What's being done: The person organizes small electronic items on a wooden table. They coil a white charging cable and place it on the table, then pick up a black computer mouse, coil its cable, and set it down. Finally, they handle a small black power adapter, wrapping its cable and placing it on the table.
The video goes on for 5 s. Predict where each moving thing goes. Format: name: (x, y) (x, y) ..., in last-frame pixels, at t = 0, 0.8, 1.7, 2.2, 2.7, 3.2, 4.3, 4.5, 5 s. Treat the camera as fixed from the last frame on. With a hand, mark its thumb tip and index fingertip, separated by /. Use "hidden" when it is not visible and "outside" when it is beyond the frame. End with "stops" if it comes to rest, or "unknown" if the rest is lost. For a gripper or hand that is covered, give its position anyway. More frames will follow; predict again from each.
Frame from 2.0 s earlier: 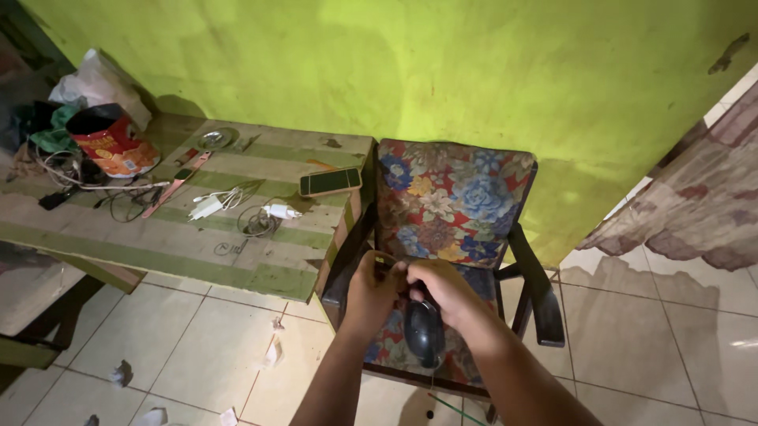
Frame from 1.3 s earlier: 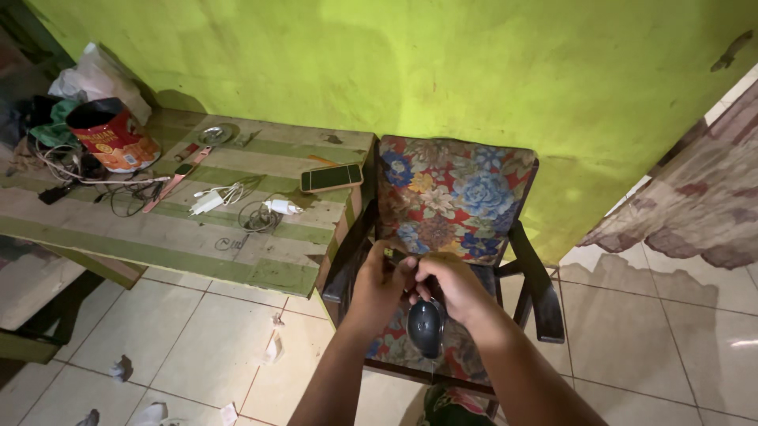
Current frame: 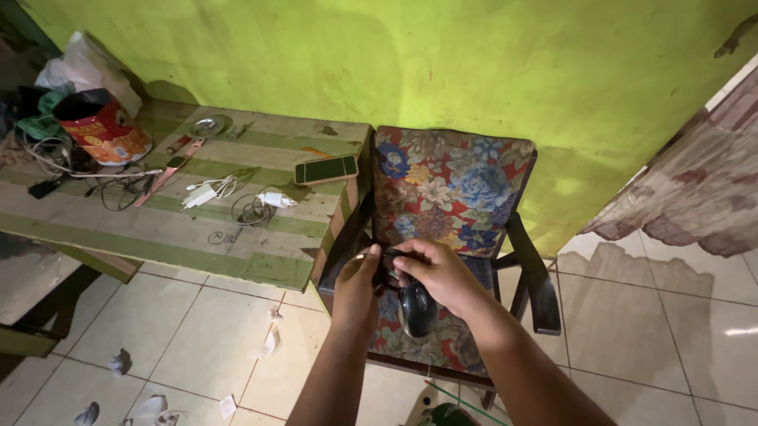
black wired computer mouse: (416, 308) (422, 300) (439, 308) (429, 308) (434, 310) (438, 290) (395, 291) (406, 281) (420, 268)
left hand: (374, 249)/(382, 256) (401, 257)/(391, 254) (399, 264)/(412, 268) (389, 264)/(403, 272) (402, 256)/(402, 255) (409, 238)/(400, 241) (317, 248)/(326, 247) (334, 236)/(340, 237) (398, 223)/(385, 214)
right hand: (396, 261)/(390, 260) (404, 250)/(401, 244) (416, 258)/(411, 256) (414, 264)/(398, 249) (421, 258)/(412, 248) (421, 242)/(416, 238) (373, 244)/(373, 244) (390, 229)/(388, 230) (412, 212)/(412, 213)

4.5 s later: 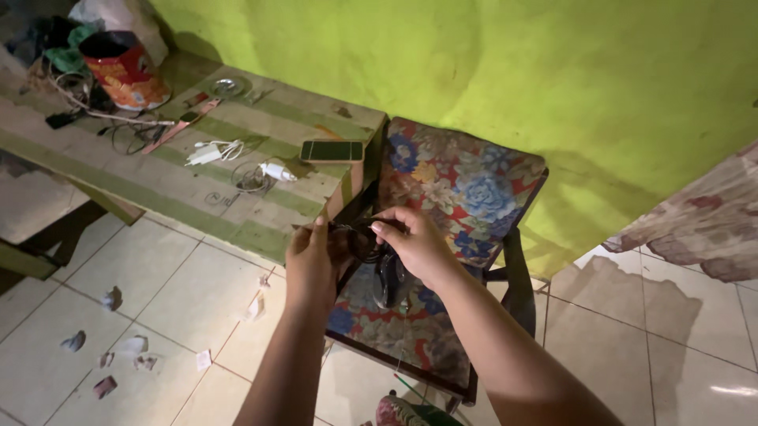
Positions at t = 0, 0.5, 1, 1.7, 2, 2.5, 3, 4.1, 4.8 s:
black wired computer mouse: (388, 278) (407, 267) (398, 277) (410, 276) (410, 275) (383, 278) (286, 237) (236, 190) (236, 190)
small black power adapter with cable: (98, 99) (98, 99) (98, 99) (98, 99) (98, 99) (98, 99) (98, 99) (98, 99) (119, 128)
left hand: (318, 221)/(325, 223) (382, 221)/(372, 209) (371, 227)/(362, 213) (371, 224)/(385, 223) (385, 228)/(387, 221) (353, 229)/(355, 226) (258, 209)/(257, 215) (134, 142)/(112, 124) (161, 163)/(157, 156)
right hand: (375, 224)/(373, 225) (401, 212)/(402, 213) (389, 223)/(389, 223) (401, 225)/(397, 218) (404, 221)/(401, 217) (369, 219)/(367, 211) (301, 195)/(304, 197) (284, 191)/(289, 185) (269, 179)/(276, 174)

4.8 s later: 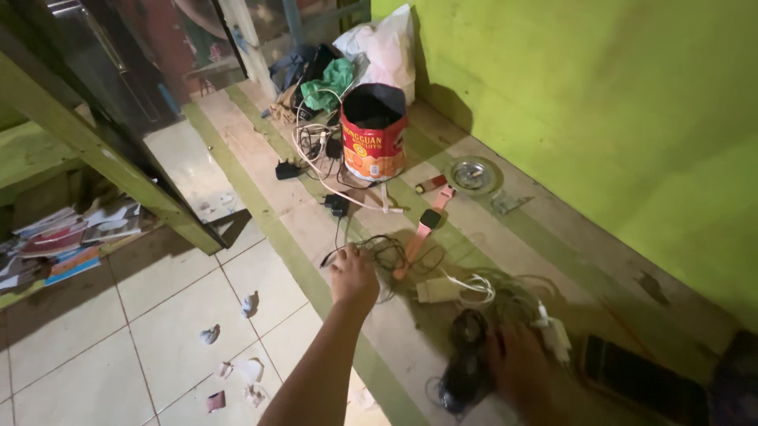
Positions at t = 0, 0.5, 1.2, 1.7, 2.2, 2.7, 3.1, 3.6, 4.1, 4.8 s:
small black power adapter with cable: (336, 205) (421, 375) outside hidden hidden outside outside outside outside outside
left hand: (366, 268)/(364, 254) (424, 211)/(415, 207) (468, 359)/(496, 371) outside outside outside outside outside outside outside
right hand: (490, 338)/(498, 329) (442, 372)/(458, 316) outside outside outside outside outside outside outside outside

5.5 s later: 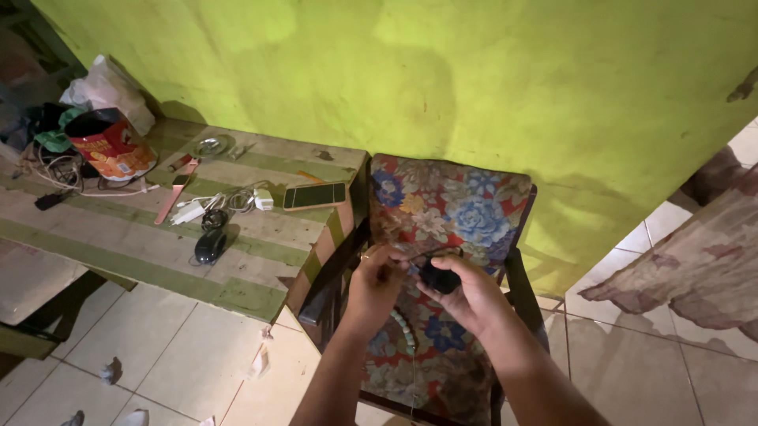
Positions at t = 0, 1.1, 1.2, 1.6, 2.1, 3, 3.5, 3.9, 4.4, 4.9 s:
small black power adapter with cable: (439, 276) (423, 247) (429, 250) (424, 279) (426, 291) (424, 282) (423, 253) (444, 264) (436, 283) (440, 268)
left hand: (403, 267)/(403, 257) (415, 275)/(412, 274) (419, 284)/(413, 281) (406, 280)/(398, 276) (408, 279)/(399, 273) (403, 266)/(394, 263) (404, 249)/(409, 253) (419, 267)/(415, 266) (415, 254)/(406, 252) (432, 289)/(425, 288)
right hand: (439, 257)/(437, 257) (429, 245)/(431, 239) (425, 251)/(439, 242) (428, 289)/(426, 266) (441, 297)/(428, 277) (432, 294)/(435, 278) (441, 264)/(444, 252) (447, 275)/(449, 257) (454, 288)/(446, 269) (448, 282)/(450, 267)

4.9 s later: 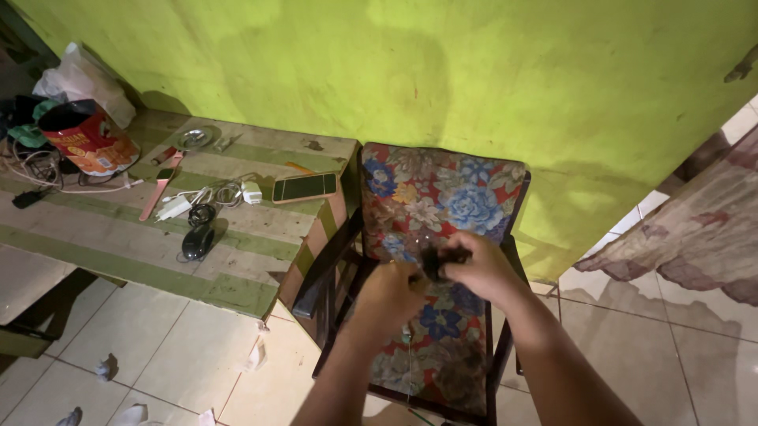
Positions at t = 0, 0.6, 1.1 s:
small black power adapter with cable: (435, 260) (430, 275) (441, 240)
left hand: (427, 281)/(420, 281) (409, 249)/(408, 255) (430, 274)/(435, 273)
right hand: (443, 274)/(445, 259) (449, 272)/(436, 261) (443, 246)/(455, 234)

